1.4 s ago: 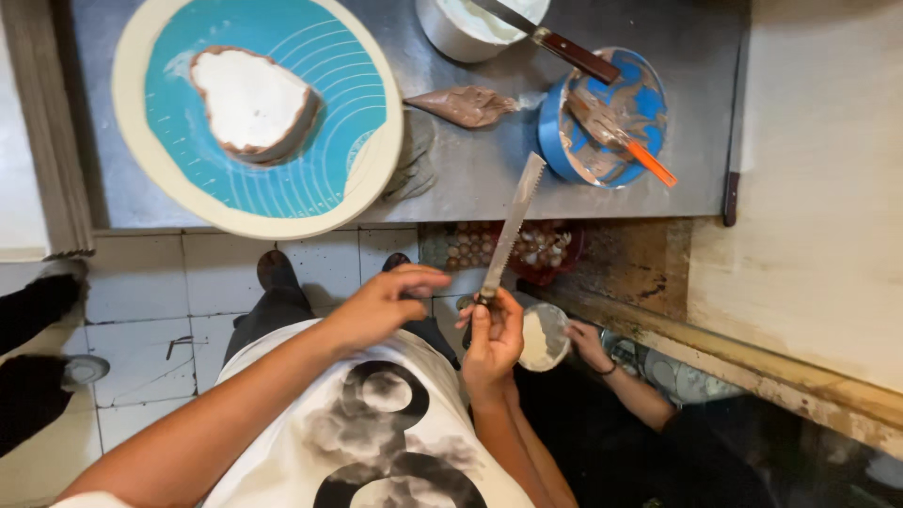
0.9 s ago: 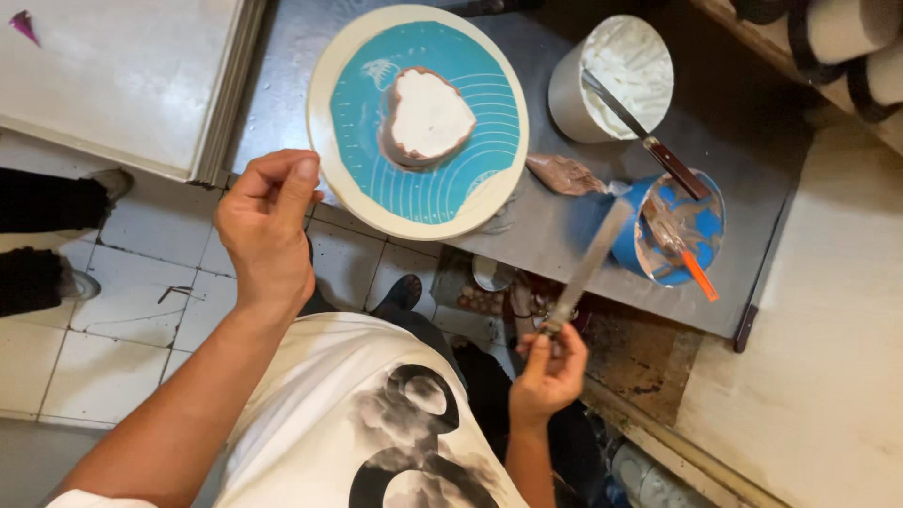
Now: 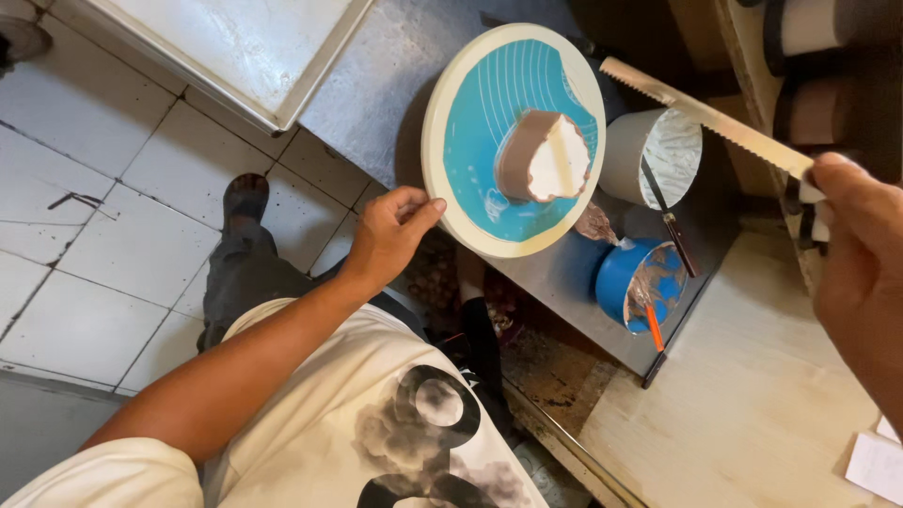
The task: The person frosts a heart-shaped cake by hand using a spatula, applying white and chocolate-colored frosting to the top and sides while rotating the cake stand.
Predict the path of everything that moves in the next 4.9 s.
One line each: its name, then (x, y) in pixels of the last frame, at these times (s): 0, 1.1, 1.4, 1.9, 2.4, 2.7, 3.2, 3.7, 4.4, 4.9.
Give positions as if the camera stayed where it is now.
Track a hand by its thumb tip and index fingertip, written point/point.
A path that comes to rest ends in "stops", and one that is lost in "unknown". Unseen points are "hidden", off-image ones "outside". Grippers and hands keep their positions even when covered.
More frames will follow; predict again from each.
long serrated knife: hidden (598, 129) (595, 138) (595, 155) (590, 169) (588, 175) (579, 183) (571, 183) (567, 161) (570, 155)
heart-shaped frosted cake: (543, 157) (559, 165) (558, 164) (557, 161) (556, 159) (553, 157) stops
left hand: (442, 204)/(433, 223) (473, 250)/(461, 256) (471, 248)/(460, 255) (465, 245)/(456, 249) (458, 237)/(447, 243) (448, 224)/(436, 229) (445, 213)/(431, 221) (440, 203)/(426, 211) (441, 203)/(426, 208) (453, 222)/(430, 227)

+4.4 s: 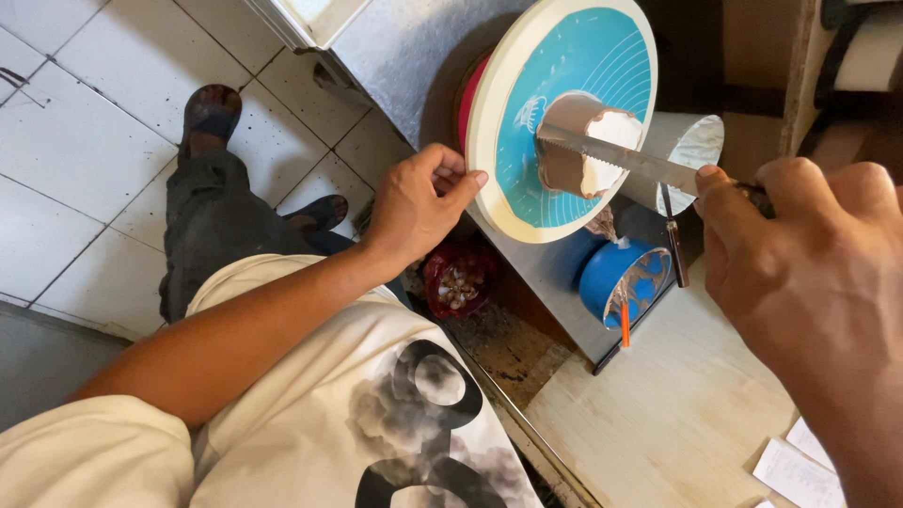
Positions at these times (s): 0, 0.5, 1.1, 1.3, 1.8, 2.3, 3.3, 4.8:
long serrated knife: (652, 167) (657, 161) (658, 168) (657, 171) (652, 182) (647, 178) (661, 152) (673, 206)
heart-shaped frosted cake: (588, 145) (588, 140) (588, 139) (588, 138) (589, 138) (590, 133) (598, 133) (614, 132)
left hand: (485, 181)/(464, 182) (493, 204)/(463, 203) (493, 223)/(472, 225) (493, 222)/(471, 223) (492, 217)/(471, 219) (482, 183)/(464, 186) (520, 39)/(508, 45) (549, 5)/(510, 27)
right hand: (709, 175)/(710, 184) (718, 168)/(710, 169) (722, 187)/(710, 178) (720, 190)/(709, 182) (716, 209)/(705, 197) (717, 202)/(702, 196) (731, 163)/(716, 166) (727, 229)/(725, 205)

